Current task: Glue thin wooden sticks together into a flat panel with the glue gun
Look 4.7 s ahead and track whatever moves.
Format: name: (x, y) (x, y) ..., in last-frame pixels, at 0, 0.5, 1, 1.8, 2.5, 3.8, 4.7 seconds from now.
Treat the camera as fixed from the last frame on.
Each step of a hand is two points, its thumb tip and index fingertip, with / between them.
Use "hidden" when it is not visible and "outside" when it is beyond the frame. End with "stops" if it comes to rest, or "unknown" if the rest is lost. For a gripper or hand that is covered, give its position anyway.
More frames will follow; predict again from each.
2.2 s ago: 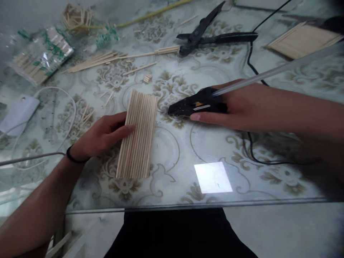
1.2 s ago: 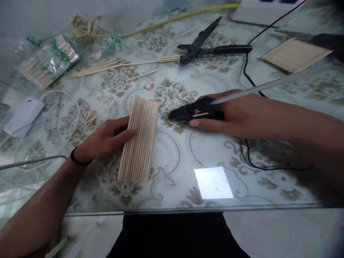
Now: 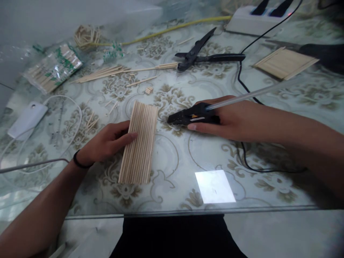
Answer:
black hot glue gun: (195, 116) (195, 116) (194, 116) (194, 116) (193, 117) (194, 138) (196, 142)
left hand: (140, 135)/(137, 140) (139, 134)/(136, 140) (140, 135)/(137, 140) (139, 134)/(136, 140) (138, 134)/(135, 141) (138, 135)/(140, 138) (143, 143)/(144, 133)

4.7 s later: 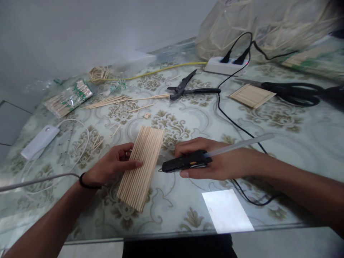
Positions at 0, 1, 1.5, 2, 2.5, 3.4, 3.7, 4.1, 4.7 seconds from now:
flat panel of wooden sticks: (141, 168) (142, 155) (142, 155) (142, 156) (143, 156) (143, 156) (143, 158) (143, 160) (143, 164)
black hot glue gun: (188, 162) (187, 185) (186, 185) (187, 184) (187, 185) (186, 182) (186, 178) (186, 172) (186, 163)
left hand: (143, 163)/(145, 153) (142, 157)/(141, 138) (142, 156)/(142, 138) (142, 156)/(142, 139) (142, 156)/(142, 138) (143, 156)/(143, 139) (143, 157)/(144, 140) (143, 160)/(145, 141) (143, 165)/(146, 144)
right hand: (179, 177)/(187, 169) (181, 201)/(192, 187) (179, 199)/(192, 187) (181, 201)/(193, 187) (181, 204)/(193, 187) (179, 201)/(193, 184) (176, 194)/(192, 181) (174, 188)/(189, 178) (174, 177)/(189, 171)

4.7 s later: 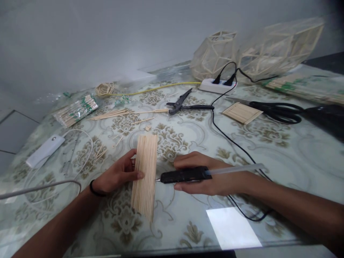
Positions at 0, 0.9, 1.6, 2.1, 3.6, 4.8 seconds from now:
flat panel of wooden sticks: (145, 175) (145, 182) (144, 181) (144, 181) (130, 161) (111, 152)
black hot glue gun: (186, 175) (189, 165) (190, 164) (191, 160) (181, 145) (162, 148)
wooden stick with a wide, layered end: (154, 111) (154, 111) (154, 111) (154, 111) (154, 111) (142, 112)
left hand: (144, 176)/(148, 155) (144, 180)/(150, 157) (143, 180)/(151, 156) (143, 180)/(150, 157) (130, 158)/(131, 145) (110, 144)/(112, 139)
right hand: (174, 188)/(189, 182) (174, 176)/(187, 172) (173, 175)/(187, 172) (173, 169)/(189, 167) (180, 147)/(188, 139) (140, 117)/(144, 111)

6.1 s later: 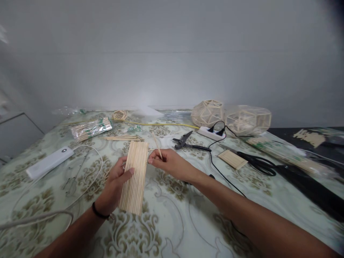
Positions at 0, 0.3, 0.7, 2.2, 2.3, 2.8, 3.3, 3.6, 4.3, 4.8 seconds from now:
flat panel of wooden sticks: (134, 177) (135, 176) (131, 172) (136, 174) (135, 175) (136, 176) (141, 176) (137, 172) (116, 156) (107, 152)
wooden stick with a wide, layered end: (161, 155) (167, 152) (181, 156) (193, 163) (195, 162) (204, 166) (174, 183) (173, 184) (167, 194) (167, 194)
left hand: (139, 167)/(134, 160) (136, 166)/(133, 157) (134, 164)/(129, 157) (138, 169)/(133, 162) (139, 168)/(133, 162) (138, 169)/(134, 162) (141, 170)/(136, 162) (138, 167)/(133, 159) (118, 151)/(111, 148) (108, 147)/(102, 144)
right hand: (145, 162)/(152, 165) (155, 165)/(159, 166) (168, 158)/(163, 156) (173, 167)/(174, 171) (173, 167)/(173, 171) (172, 173)/(171, 162) (171, 169)/(163, 171) (168, 174)/(164, 164) (166, 175)/(161, 164) (147, 147)/(152, 148)

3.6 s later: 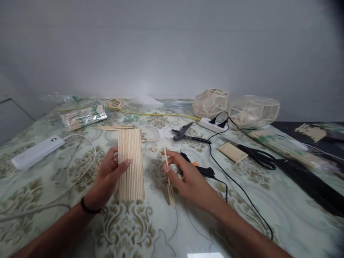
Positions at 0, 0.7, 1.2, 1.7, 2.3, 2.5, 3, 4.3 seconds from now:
flat panel of wooden sticks: (131, 164) (109, 147) (98, 142) (101, 143) (118, 154) (128, 162) (134, 166) (134, 168)
wooden stick with a wide, layered end: (169, 177) (163, 187) stops
single thin wooden stick: hidden hidden hidden hidden (153, 129) (156, 158) (153, 162) (147, 168)
left hand: (132, 159)/(128, 151) (110, 142)/(103, 138) (98, 137)/(92, 134) (99, 137)/(95, 135) (117, 147)/(112, 142) (128, 156)/(124, 149) (134, 161)/(129, 153) (138, 162)/(130, 153)
right hand: (164, 166)/(161, 155) (162, 167)/(157, 155) (143, 137)/(149, 139) unknown

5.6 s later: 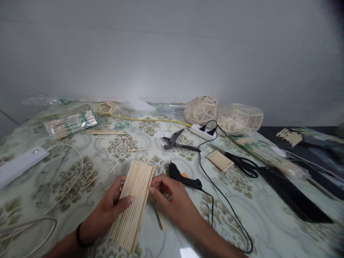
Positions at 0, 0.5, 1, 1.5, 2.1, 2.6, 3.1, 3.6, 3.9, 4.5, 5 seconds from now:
flat panel of wooden sticks: (132, 204) (133, 205) (132, 205) (133, 205) (123, 187) (124, 188) (123, 185) (123, 186) (124, 187) stops
single thin wooden stick: (143, 208) (143, 209) (144, 208) (145, 209) (133, 189) (134, 191) (134, 186) (134, 187) (135, 189) stops
left hand: (135, 195)/(136, 183) (135, 198)/(134, 185) (135, 198)/(135, 183) (136, 199)/(135, 183) (127, 182)/(125, 171) (128, 182)/(125, 171) (126, 176)/(123, 168) (126, 179)/(124, 168) (128, 181)/(126, 171) stops
right hand: (149, 187)/(150, 191) (149, 187)/(151, 193) (150, 183)/(153, 191) (151, 184)/(153, 190) (150, 184)/(151, 183) (145, 199)/(147, 195) (161, 210)/(158, 221) (158, 218)/(166, 227) (159, 211)/(159, 222) (158, 219)/(151, 200) (159, 216)/(168, 223)

